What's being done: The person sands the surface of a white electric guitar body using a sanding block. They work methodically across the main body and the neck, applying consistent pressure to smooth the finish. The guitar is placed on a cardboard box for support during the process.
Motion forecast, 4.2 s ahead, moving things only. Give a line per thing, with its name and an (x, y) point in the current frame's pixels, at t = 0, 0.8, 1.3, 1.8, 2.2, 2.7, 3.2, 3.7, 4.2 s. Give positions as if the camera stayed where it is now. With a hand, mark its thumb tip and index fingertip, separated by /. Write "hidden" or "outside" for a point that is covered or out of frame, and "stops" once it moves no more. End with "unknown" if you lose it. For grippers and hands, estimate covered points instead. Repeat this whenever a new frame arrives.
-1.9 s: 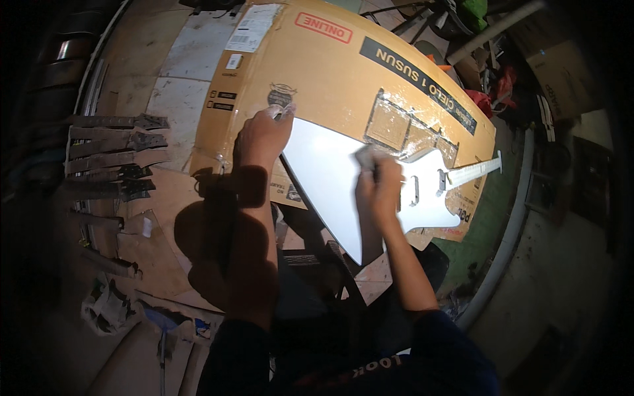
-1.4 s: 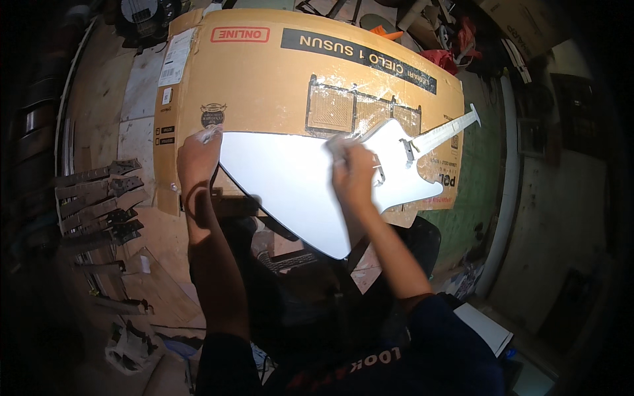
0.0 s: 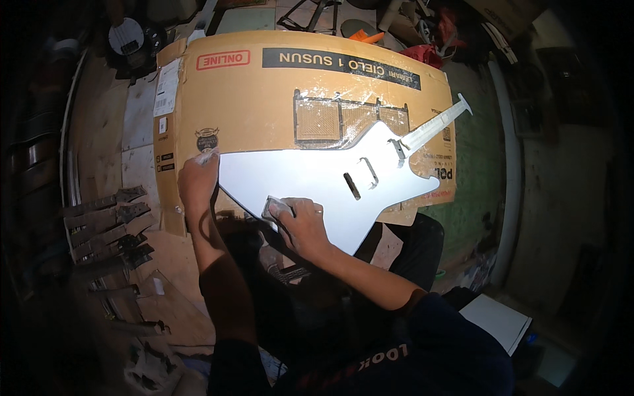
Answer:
gray sanding block: (274, 210) (338, 158) (315, 193) (313, 200) (312, 201) (296, 191) (356, 235) (397, 211) (406, 213)
left hand: (215, 151)/(208, 158) (218, 153)/(210, 155) (227, 171)/(210, 155) (229, 170)/(211, 154) (230, 169)/(212, 157) (230, 172)/(213, 160) (230, 156)/(208, 146) (370, 233)/(368, 203) (296, 156)/(274, 135)
right hand: (288, 222)/(275, 212) (340, 174)/(342, 156) (323, 207)/(318, 189) (317, 208)/(311, 188) (317, 208)/(309, 190) (304, 203)/(294, 184) (362, 246)/(365, 231) (389, 219)/(404, 210) (398, 218)/(412, 210)

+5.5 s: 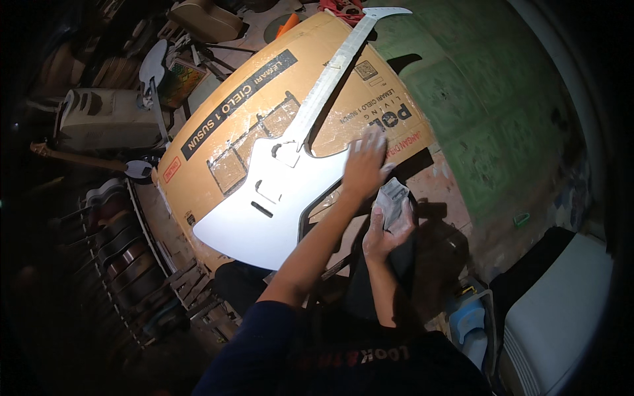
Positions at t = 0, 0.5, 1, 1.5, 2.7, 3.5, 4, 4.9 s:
gray sanding block: (392, 201) (361, 192) (351, 191) (349, 194) (379, 193) (353, 192) (336, 204) (322, 194)
left hand: (393, 165)/(382, 135) (237, 215)/(217, 218) (320, 230)/(299, 205) (243, 217)/(222, 212) (383, 159)/(367, 137) (310, 242)/(284, 230) (308, 229)/(300, 218) (288, 234)/(242, 208)
right hand: (374, 208)/(403, 199) (351, 200)/(369, 187) (344, 199)/(356, 185) (343, 202)/(355, 187) (362, 204)/(384, 193) (342, 199)/(359, 183) (335, 211)/(339, 192) (328, 205)/(319, 188)

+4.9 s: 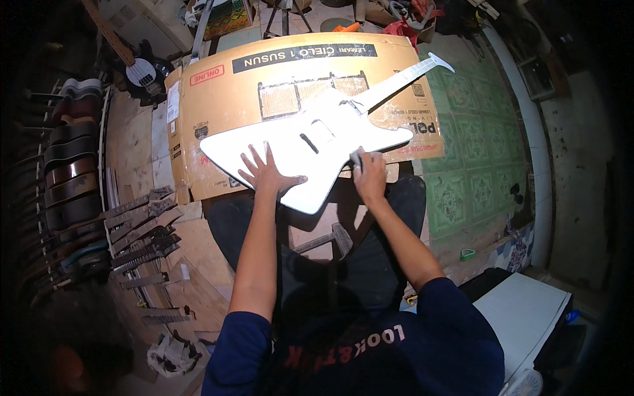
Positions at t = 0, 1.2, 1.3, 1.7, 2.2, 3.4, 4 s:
gray sanding block: (357, 157) (342, 172) (343, 171) (341, 172) (325, 205) (407, 135) (402, 130)
right hand: (356, 169)/(358, 151) (345, 184)/(342, 167) (349, 180)/(346, 163) (346, 182)/(344, 166) (329, 213)/(325, 201) (402, 141)/(410, 132) (399, 137)/(407, 125)

